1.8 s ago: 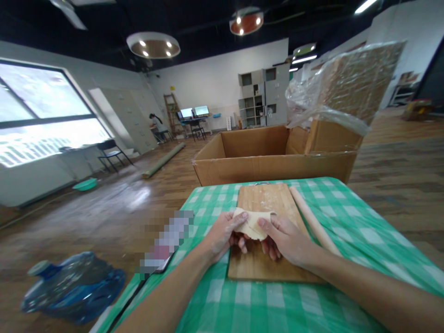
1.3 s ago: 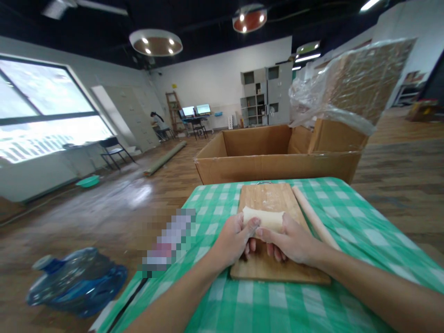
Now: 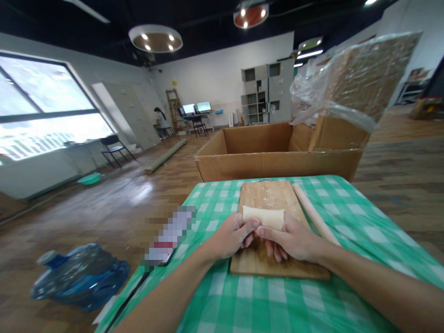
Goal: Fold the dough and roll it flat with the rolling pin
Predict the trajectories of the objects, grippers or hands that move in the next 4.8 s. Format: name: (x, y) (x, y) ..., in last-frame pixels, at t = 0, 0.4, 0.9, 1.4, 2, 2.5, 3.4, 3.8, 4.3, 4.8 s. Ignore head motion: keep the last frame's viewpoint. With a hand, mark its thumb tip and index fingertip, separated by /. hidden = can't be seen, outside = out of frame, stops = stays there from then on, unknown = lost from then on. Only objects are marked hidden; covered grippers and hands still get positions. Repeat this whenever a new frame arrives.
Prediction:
pale dough sheet: (264, 218) (261, 216) (257, 215) (256, 218) (257, 227) (266, 251) (265, 247) (261, 252) (264, 241) (268, 234)
left hand: (260, 220)/(250, 244) (252, 213)/(253, 237) (247, 206)/(239, 230) (245, 203)/(236, 235) (263, 227)/(266, 213) (259, 214)/(259, 232) (261, 214)/(258, 223) (260, 217)/(259, 223) (261, 213)/(266, 222) (263, 213)/(264, 224)
right hand: (255, 229)/(265, 250) (258, 222)/(259, 240) (261, 214)/(266, 236) (268, 207)/(276, 239) (268, 198)/(270, 232) (261, 207)/(265, 215) (263, 212)/(268, 225) (258, 226)/(264, 230) (261, 212)/(264, 219) (267, 202)/(269, 219)

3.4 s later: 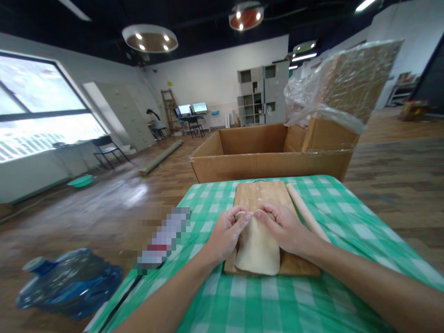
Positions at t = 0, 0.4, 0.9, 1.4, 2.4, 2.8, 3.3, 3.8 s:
pale dough sheet: (257, 246) (254, 250) (257, 240) (260, 233) (261, 243) (259, 241) (267, 229) (273, 246)
left hand: (254, 214)/(252, 223) (253, 216)/(252, 223) (254, 213)/(259, 221) (256, 213)/(258, 223) (251, 209)/(253, 218) (251, 208)/(254, 220) (260, 210)/(260, 226) (272, 220)/(269, 235)
right hand: (256, 212)/(261, 225) (251, 225)/(257, 229) (254, 212)/(257, 218) (259, 202)/(262, 219) (254, 210)/(264, 226) (254, 210)/(260, 227) (267, 197)/(266, 215) (263, 198)/(274, 218)

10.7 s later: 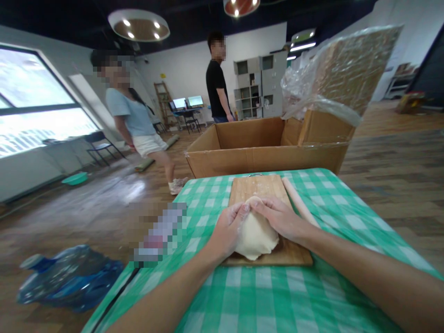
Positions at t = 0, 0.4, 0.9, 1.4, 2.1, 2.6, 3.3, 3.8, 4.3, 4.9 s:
pale dough sheet: (256, 231) (257, 232) (259, 238) (258, 235) (259, 232) (259, 231) (263, 231) (266, 240) (263, 237) (265, 233)
left hand: (252, 206)/(255, 217) (251, 205)/(255, 218) (250, 205)/(252, 223) (249, 204)/(252, 219) (251, 207)/(251, 220) (256, 212)/(254, 217) (254, 212)/(253, 223) (254, 213)/(252, 228) (251, 207)/(252, 224) (253, 213)/(252, 220)
right hand: (250, 203)/(251, 217) (249, 205)/(250, 216) (246, 223)/(254, 228) (249, 201)/(251, 219) (247, 208)/(252, 217) (247, 214)/(251, 218) (250, 213)/(253, 219) (250, 232)/(250, 228) (248, 220)/(249, 221) (251, 219)/(253, 221)

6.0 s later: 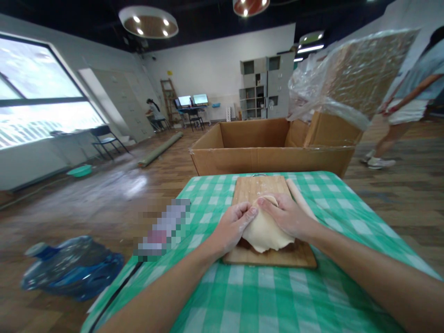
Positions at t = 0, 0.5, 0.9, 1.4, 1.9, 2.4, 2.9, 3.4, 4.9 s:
left hand: (260, 208)/(258, 218) (258, 209)/(253, 220) (256, 207)/(257, 216) (255, 206)/(257, 218) (257, 207)/(259, 217) (257, 207)/(260, 211) (264, 216)/(262, 209) (264, 216)/(262, 211) (256, 207)/(259, 210)
right hand: (256, 202)/(261, 215) (253, 217)/(253, 215) (256, 205)/(254, 213) (256, 204)/(257, 210) (258, 206)/(262, 215) (254, 209)/(263, 218) (254, 205)/(258, 213) (256, 207)/(256, 221) (262, 200)/(256, 212)

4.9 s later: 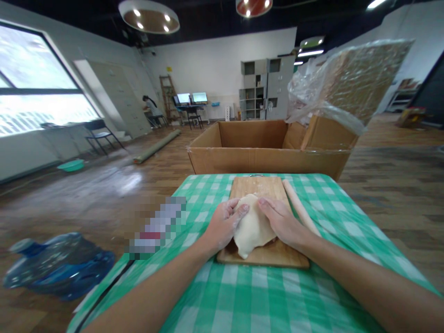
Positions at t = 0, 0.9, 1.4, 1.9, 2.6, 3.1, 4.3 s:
pale dough sheet: (253, 227) (252, 239) (254, 237) (254, 236) (252, 231) (256, 240) (255, 235)
left hand: (252, 206)/(254, 210) (255, 211)/(254, 218) (256, 212)/(257, 218) (253, 205)/(249, 220) (250, 202)/(250, 213) (251, 204)/(255, 217) (253, 206)/(252, 217)
right hand: (258, 200)/(251, 212) (254, 208)/(255, 221) (255, 204)/(257, 217) (254, 205)/(253, 217) (254, 205)/(255, 218) (253, 205)/(252, 217) (258, 199)/(260, 217)

